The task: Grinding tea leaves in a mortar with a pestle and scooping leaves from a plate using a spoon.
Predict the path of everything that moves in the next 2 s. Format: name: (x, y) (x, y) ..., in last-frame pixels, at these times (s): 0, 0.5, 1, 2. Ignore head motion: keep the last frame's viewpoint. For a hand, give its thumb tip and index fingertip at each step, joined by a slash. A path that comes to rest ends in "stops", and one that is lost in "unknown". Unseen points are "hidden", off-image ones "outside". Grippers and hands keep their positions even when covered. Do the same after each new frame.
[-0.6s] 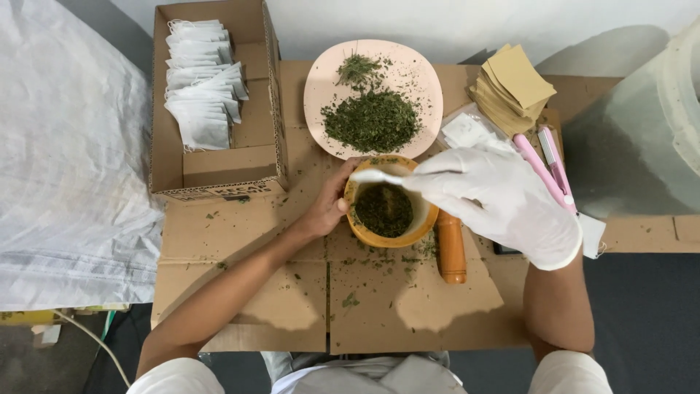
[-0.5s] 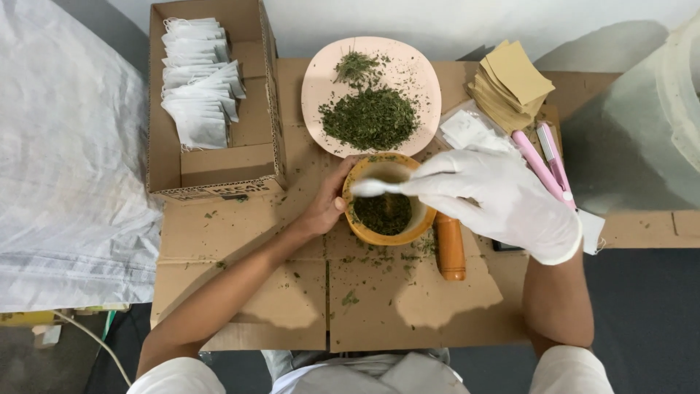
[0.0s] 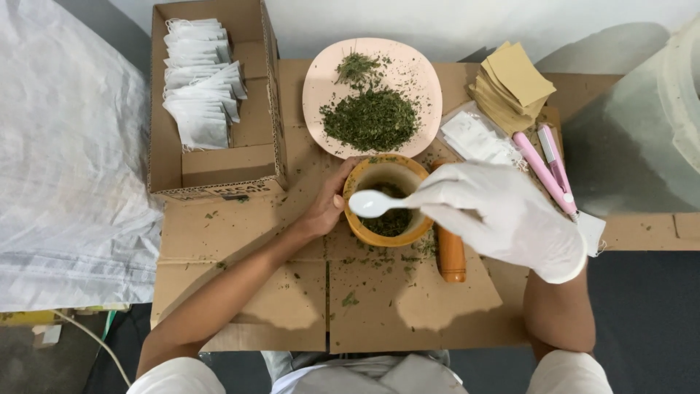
white plastic spoon: (388, 202) (405, 185) (392, 178) (393, 182)
left hand: (338, 202)/(378, 166) (340, 202)/(378, 164) (355, 256)/(383, 154) (376, 242)/(359, 144)
right hand: (427, 207)/(407, 201) (430, 184)/(421, 183) (402, 186)/(409, 186) (402, 200)/(413, 197)

